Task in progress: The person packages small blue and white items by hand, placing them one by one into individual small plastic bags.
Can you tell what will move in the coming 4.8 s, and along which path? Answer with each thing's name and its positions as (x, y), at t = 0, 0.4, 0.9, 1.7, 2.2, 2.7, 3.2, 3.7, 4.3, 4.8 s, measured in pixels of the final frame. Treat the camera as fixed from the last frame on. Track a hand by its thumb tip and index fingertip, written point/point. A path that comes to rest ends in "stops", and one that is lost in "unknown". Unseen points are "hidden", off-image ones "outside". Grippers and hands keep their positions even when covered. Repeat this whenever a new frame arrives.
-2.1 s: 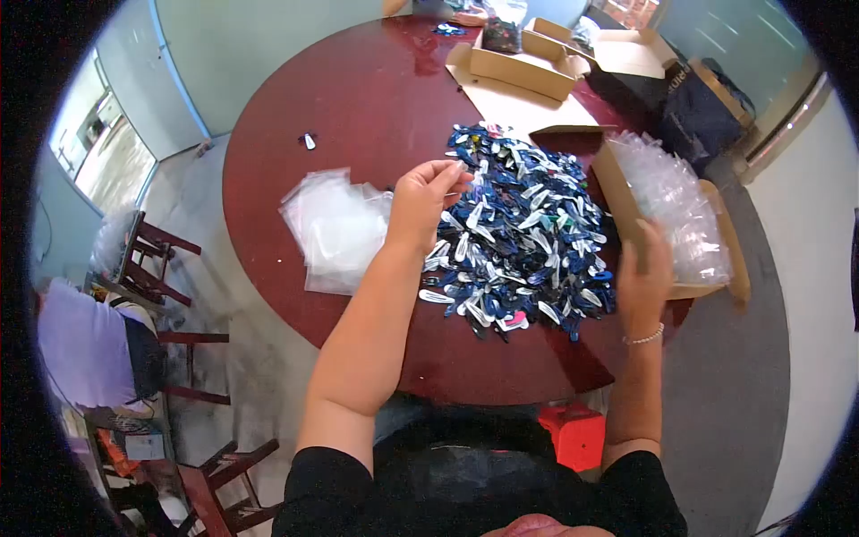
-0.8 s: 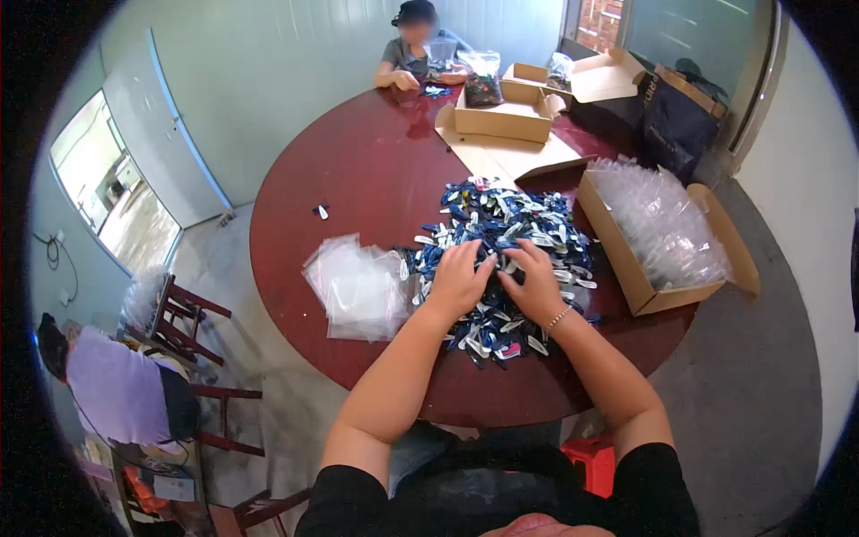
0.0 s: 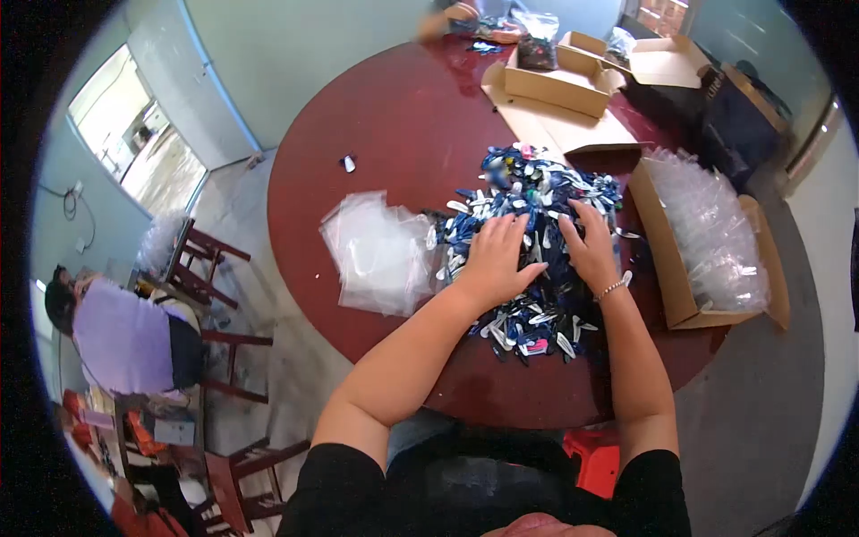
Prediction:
pile of blue and white hair clips: (534, 251) (528, 253) (516, 261) (521, 261) (516, 261) (533, 253) (541, 249) (547, 247) stops
left hand: (538, 266)/(522, 215) (524, 258)/(523, 223) (512, 238)/(518, 230) (528, 239)/(530, 232) (522, 236)/(522, 231) (531, 264)/(544, 235) (516, 246)/(528, 229) (523, 248)/(521, 227) (523, 247)/(522, 234) (522, 245)/(522, 238)
right hand: (563, 221)/(572, 204) (526, 260)/(525, 228) (547, 246)/(540, 216) (568, 229)/(567, 211) (561, 231)/(556, 216) (565, 233)/(559, 225) (527, 271)/(535, 223) (541, 261)/(540, 232) (543, 261)/(539, 239) (561, 239)/(557, 231)

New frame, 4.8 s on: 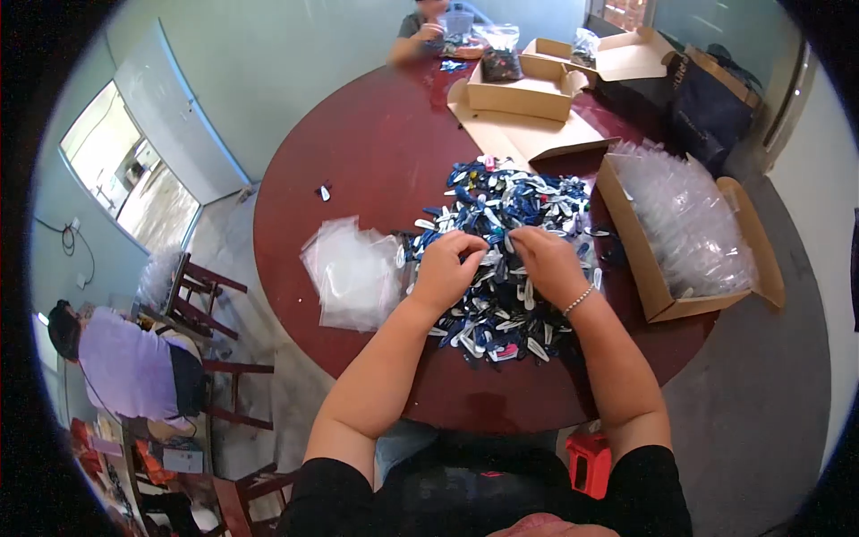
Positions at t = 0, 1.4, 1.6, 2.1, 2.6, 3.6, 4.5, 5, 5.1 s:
pink rectangular hair clip on clear card: hidden (489, 161) (489, 161) (498, 185) (512, 224) (500, 265) (503, 269) (500, 262) (499, 262)
pink teardrop hair clip: hidden (557, 270) (557, 270) (557, 270) (557, 270) (557, 270) (560, 257) (496, 267) (490, 273)
left hand: (482, 254)/(482, 247) (482, 189)/(463, 174) (492, 166)/(475, 156) (523, 187)/(523, 188) (507, 236)/(507, 231) (468, 267)/(470, 236) (465, 258)/(464, 238) (477, 263)/(480, 259) (477, 263)/(480, 266)
right hand: (520, 244)/(516, 237) (569, 220)/(588, 208) (560, 221)/(580, 208) (547, 216)/(559, 198) (556, 205)/(538, 205) (528, 198)/(526, 192) (569, 264)/(571, 261) (505, 281)/(496, 257) (497, 288)/(490, 263)

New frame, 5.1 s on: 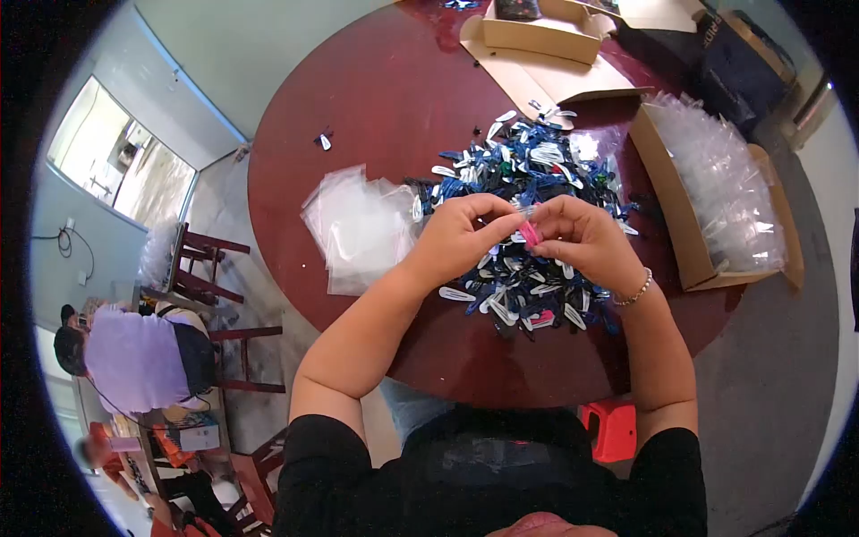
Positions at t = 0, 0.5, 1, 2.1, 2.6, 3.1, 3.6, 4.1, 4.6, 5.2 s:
pink rectangular hair clip on clear card: (542, 221) (537, 215) (536, 221) (536, 223) (539, 220) (544, 225) (540, 228) (540, 226) (537, 224) (522, 229)
pink teardrop hair clip: (529, 232) (520, 233) (515, 228) (513, 241) (522, 238) (549, 250) (655, 277) (678, 322) stops
pink teardrop hair clip: (542, 318) (542, 318) (542, 318) (528, 246) (530, 248) (554, 253) (660, 286) (693, 325) stops
left hand: (514, 221)/(515, 223) (511, 218)/(510, 228) (508, 209)/(508, 222) (518, 223)/(515, 229) (523, 246)/(522, 234) (525, 259)/(534, 236) (509, 223)/(514, 216) (510, 221)/(514, 218) (501, 213)/(503, 209) (494, 217)/(484, 170)
right hand: (538, 250)/(529, 221) (526, 253)/(524, 254) (535, 270)/(537, 263) (545, 227)/(547, 241) (535, 227)/(539, 242) (554, 234)/(562, 241) (664, 270)/(669, 275) (631, 301)/(660, 271) (608, 191)/(629, 182) (523, 189)/(522, 168)

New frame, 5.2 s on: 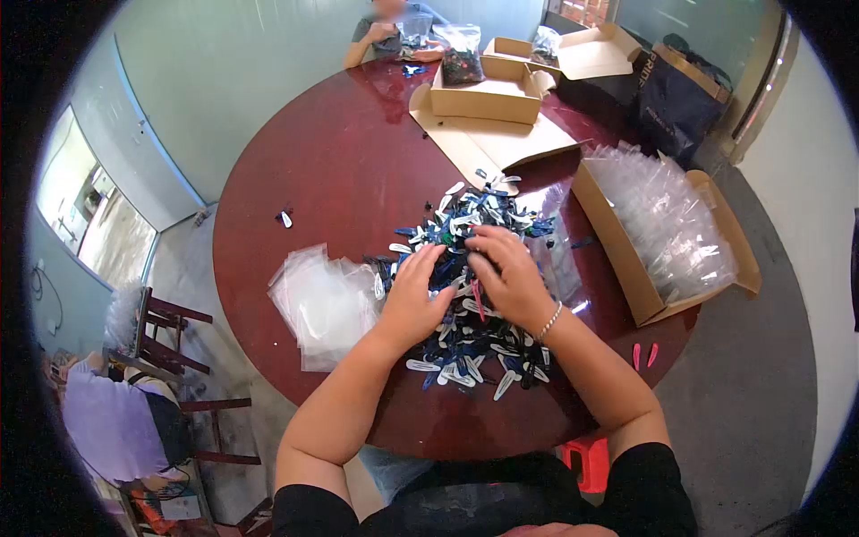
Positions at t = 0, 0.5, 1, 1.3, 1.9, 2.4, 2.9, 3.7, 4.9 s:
pile of blue and white hair clips: (470, 289) (471, 284) (468, 271) (462, 275) (469, 256) (448, 258) (442, 256) (457, 270) (457, 270)
pink rectangular hair clip on clear card: (478, 299) (472, 303) (442, 242) (445, 248) (454, 262) hidden hidden hidden (431, 266)
left hand: (451, 290)/(439, 247) (450, 289)/(443, 253) (435, 272)/(438, 244) (432, 262)/(440, 242) (439, 265)/(451, 255) (408, 272)/(401, 275) (416, 280)/(407, 281) (419, 283)/(414, 285) (399, 245)/(402, 250)
right hand: (475, 262)/(473, 243) (502, 386)/(530, 318) (477, 280)/(464, 243) (484, 291)/(460, 254) (469, 305)/(458, 299) (426, 263)/(416, 253) (365, 299)/(333, 264) (368, 342)/(344, 322) (461, 206)/(454, 208)

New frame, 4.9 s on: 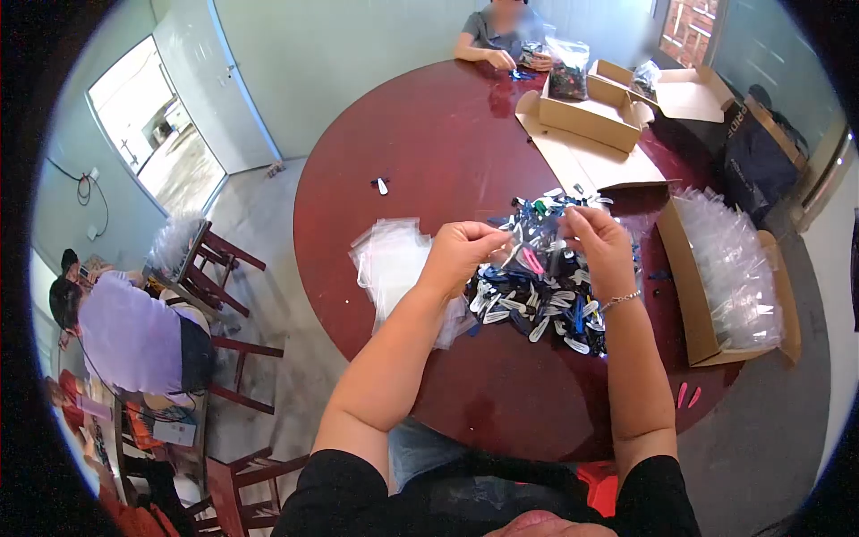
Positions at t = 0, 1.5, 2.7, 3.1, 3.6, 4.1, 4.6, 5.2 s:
left hand: (506, 235)/(507, 240) (520, 249)/(530, 246) (509, 238)/(520, 236) (510, 239)/(521, 237) (508, 239)/(520, 237) (500, 249)/(502, 202) (528, 297)/(545, 253) (523, 276)/(523, 243)
right hand: (572, 213)/(563, 213) (555, 231)/(539, 225) (546, 237)/(534, 229) (544, 238)/(533, 221) (555, 228)/(534, 220) (532, 278)/(523, 236) (517, 307)/(512, 297) (578, 252)/(573, 238)

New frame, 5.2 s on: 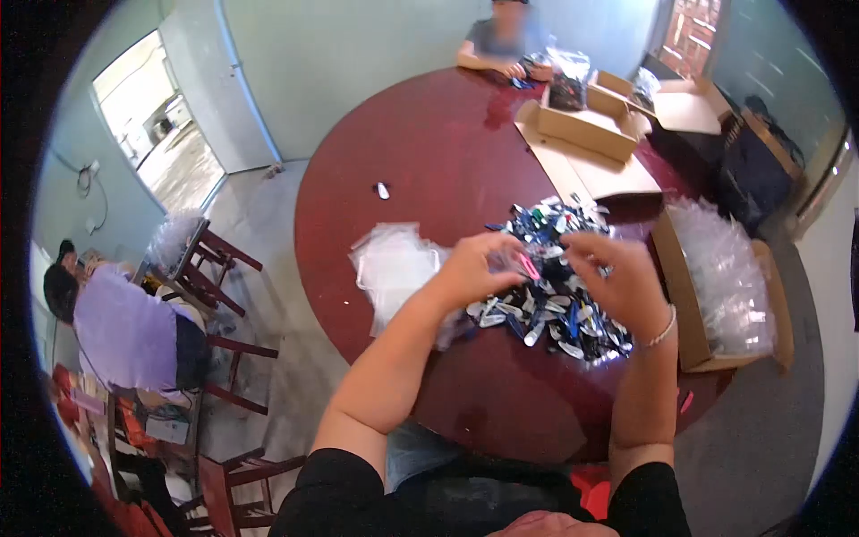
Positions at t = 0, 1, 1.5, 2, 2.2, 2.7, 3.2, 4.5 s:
pink rectangular hair clip on clear card: (528, 266) (531, 266) (530, 267) (531, 267) (531, 266) (531, 267) (530, 265) (549, 278)
left hand: (520, 281)/(521, 249) (512, 268)/(510, 243) (511, 269)/(510, 246) (517, 268)/(512, 244) (514, 269)/(511, 246) (514, 269)/(510, 246) (512, 271)/(511, 248) (537, 299)/(539, 271)
right hand: (574, 258)/(569, 245) (641, 259)/(632, 252) (626, 279)/(625, 274) (629, 276)/(623, 274) (637, 274)/(633, 268) (628, 280)/(625, 278) (653, 295)/(651, 293) (577, 295)/(577, 286)

